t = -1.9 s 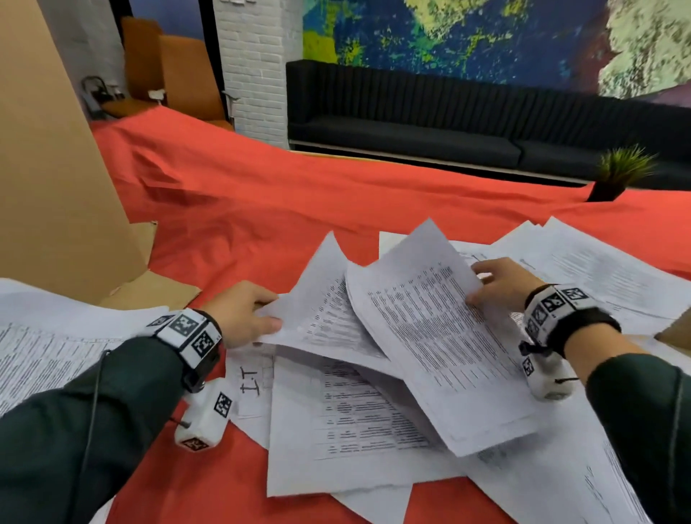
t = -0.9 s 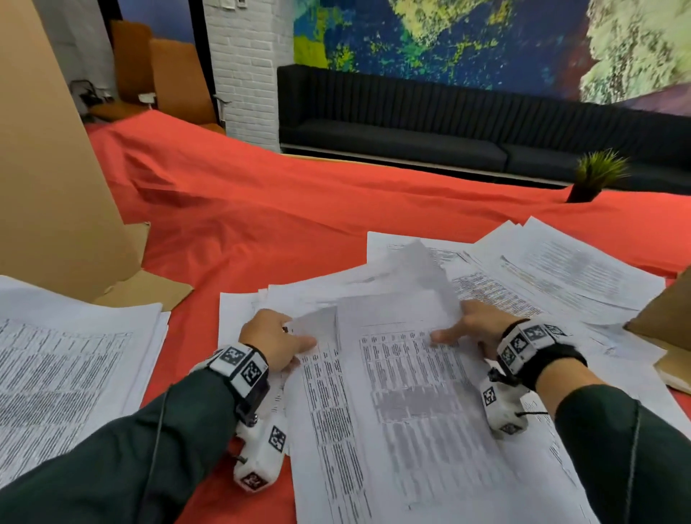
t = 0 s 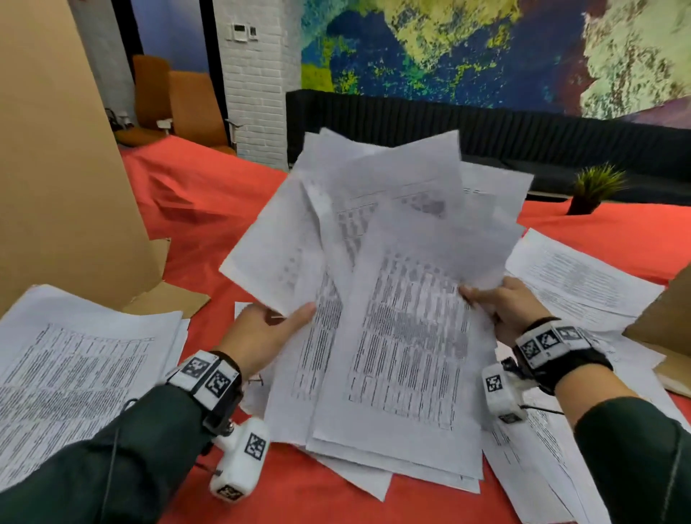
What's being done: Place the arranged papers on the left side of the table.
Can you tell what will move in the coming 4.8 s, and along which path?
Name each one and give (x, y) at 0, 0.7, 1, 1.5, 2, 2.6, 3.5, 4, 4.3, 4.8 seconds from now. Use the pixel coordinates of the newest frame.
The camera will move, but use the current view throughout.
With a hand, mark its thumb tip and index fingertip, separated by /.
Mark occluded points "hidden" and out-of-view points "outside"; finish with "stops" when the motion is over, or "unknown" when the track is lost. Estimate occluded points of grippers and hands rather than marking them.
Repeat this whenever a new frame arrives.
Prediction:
stack of printed papers with a sheet marked IT: (383, 313) (375, 304) (342, 282) (327, 331) (366, 276) (419, 191) (400, 222) (412, 319) (363, 359) (367, 344)
left hand: (314, 304)/(298, 312) (324, 297)/(312, 293) (284, 254)/(272, 262) (281, 275)/(266, 295) (351, 242)/(333, 222) (381, 143)/(368, 133) (353, 174)/(342, 180) (304, 275)/(292, 314) (314, 342)/(293, 340) (332, 328)/(307, 328)
right hand: (458, 288)/(458, 282) (467, 273)/(463, 268) (447, 328)/(442, 303) (458, 359)/(442, 346) (429, 237)/(430, 243) (492, 153)/(494, 150) (445, 194)/(455, 184) (449, 279)/(464, 284) (385, 317)/(411, 310) (396, 304)/(396, 295)

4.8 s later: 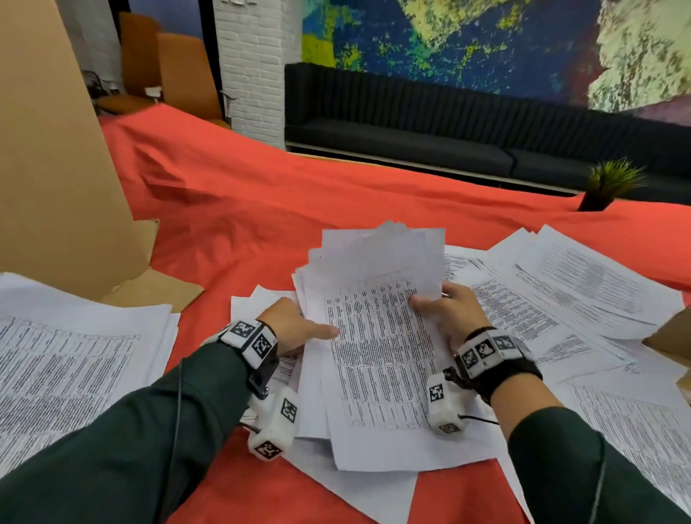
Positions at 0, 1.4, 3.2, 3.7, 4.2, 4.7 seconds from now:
stack of printed papers with a sheet marked IT: (378, 348) (333, 332) (373, 308) (369, 295) (365, 283) (411, 250)
left hand: (341, 330)/(312, 328) (286, 312)/(283, 320) (324, 296)/(329, 289) unknown
right hand: (411, 305)/(410, 295) (439, 336)/(428, 332) (447, 287)/(437, 266) unknown

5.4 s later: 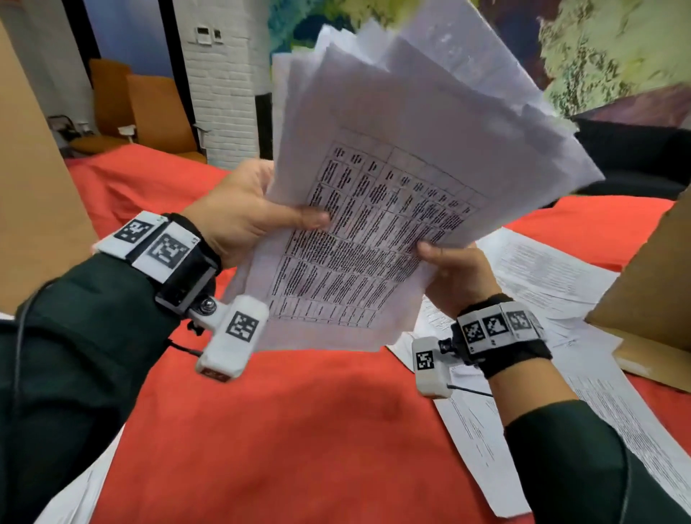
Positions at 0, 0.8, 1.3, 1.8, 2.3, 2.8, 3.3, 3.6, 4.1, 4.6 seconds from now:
stack of printed papers with a sheet marked IT: (383, 205) (379, 186) (328, 233) (331, 314) (333, 300) (334, 294) (336, 298) (337, 295) (336, 302) (329, 318)
left hand: (331, 234)/(334, 195) (282, 279)/(279, 265) (248, 256)/(237, 225) (274, 294)/(263, 272) (275, 213)/(263, 218) (280, 219)/(245, 254) (263, 233)/(263, 229) (270, 249)/(251, 224) (272, 289)/(264, 263) (280, 321)/(266, 303)
right hand: (405, 243)/(402, 225) (424, 223)/(439, 200) (440, 272)/(456, 239) (423, 304)/(438, 278) (425, 274)/(446, 250) (428, 275)/(421, 236) (443, 275)/(422, 248) (432, 282)/(437, 227) (418, 306)/(418, 275) (398, 329)/(406, 306)

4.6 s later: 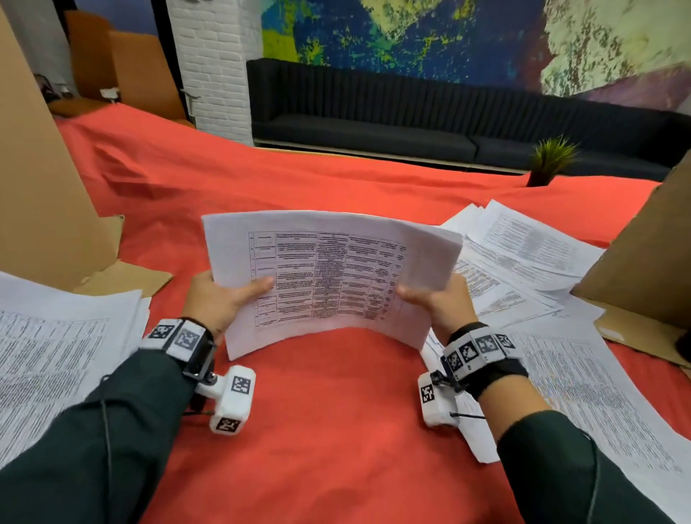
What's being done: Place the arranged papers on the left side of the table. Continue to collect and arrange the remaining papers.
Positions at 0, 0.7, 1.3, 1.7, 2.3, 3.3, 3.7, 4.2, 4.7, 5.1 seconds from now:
stack of printed papers with a sheet marked IT: (329, 278) (341, 182) (324, 254) (219, 249) outside (111, 346) stops
stack of printed papers with a sheet marked Admin: (561, 378) (561, 378) (561, 378) (561, 378) (561, 378) (503, 305) (396, 320) (356, 337) (344, 356) (348, 361)
left hand: (280, 282)/(265, 266) (298, 175)/(292, 166) (307, 260)/(295, 249) (245, 233)/(222, 252) outside (377, 253)/(339, 265) (310, 332)/(296, 337) (299, 351)/(306, 342) (306, 364)/(299, 364) (278, 338)/(284, 346)
right hand: (395, 293)/(403, 272) (433, 153)/(453, 131) (368, 263)/(374, 258) (338, 255)/(337, 246) (345, 348)/(342, 344) (420, 303)/(418, 305) (411, 395)/(383, 401) (399, 344)/(420, 324) (367, 333)/(389, 319) (391, 342)/(388, 340)

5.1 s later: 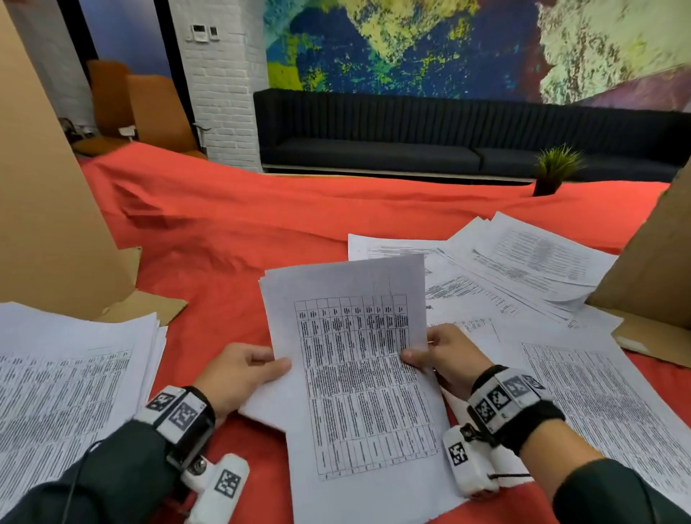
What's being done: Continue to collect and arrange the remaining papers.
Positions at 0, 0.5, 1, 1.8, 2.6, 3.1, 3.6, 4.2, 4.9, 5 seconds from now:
stack of printed papers with a sheet marked Admin: (356, 384) (362, 383) (333, 352) (355, 390) (330, 382) (337, 380) (314, 370) (312, 372) (277, 312) (279, 285)
left hand: (290, 362)/(295, 369) (314, 360)/(289, 364) (278, 340)/(280, 331) (306, 355)/(324, 346) (267, 361)/(251, 355) (288, 366)/(240, 340) (267, 366)/(261, 338) (258, 367)/(263, 348) (230, 285)/(236, 274) (263, 249)/(257, 235)
right hand: (403, 361)/(399, 359) (400, 356)/(410, 358) (469, 395)/(501, 339) (436, 329)/(433, 324) (464, 395)/(455, 343) (428, 344)/(439, 340) (425, 337)/(426, 319) (401, 344)/(395, 332) (354, 284)/(369, 267) (354, 249)/(360, 241)

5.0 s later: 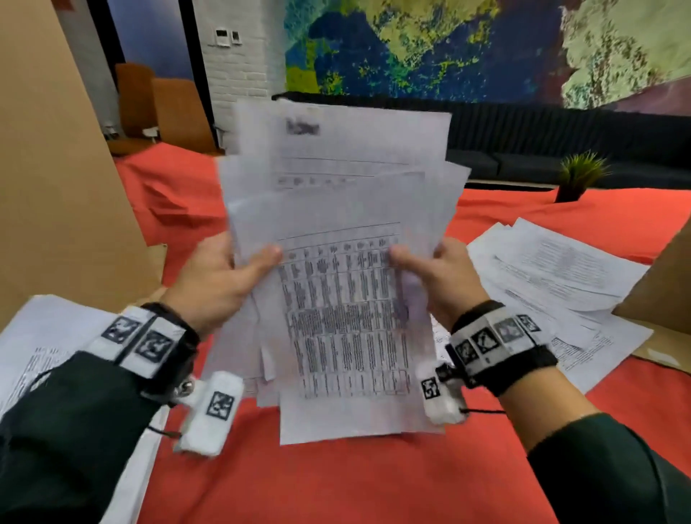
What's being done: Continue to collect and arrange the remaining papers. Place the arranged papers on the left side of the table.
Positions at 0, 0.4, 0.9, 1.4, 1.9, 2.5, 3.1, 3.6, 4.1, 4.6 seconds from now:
stack of printed papers with a sheet marked Admin: (340, 286) (343, 263) (337, 263) (335, 264) (337, 253) (335, 277) (330, 260) (330, 261) (128, 346) (63, 433)
left hand: (296, 250)/(289, 236) (304, 245)/(282, 224) (303, 238)/(289, 211) (317, 247)/(299, 231) (301, 239)/(296, 242) (305, 254)/(289, 233) (306, 266)/(290, 263) (302, 270)/(292, 281) (87, 332)/(73, 332) (42, 422)/outside
right hand: (382, 252)/(388, 244) (391, 249)/(412, 222) (389, 243)/(406, 217) (381, 254)/(387, 231) (391, 241)/(392, 220) (390, 238)/(408, 235) (394, 267)/(391, 264) (387, 290)/(385, 280) (392, 334)/(395, 325) (401, 362)/(404, 350)

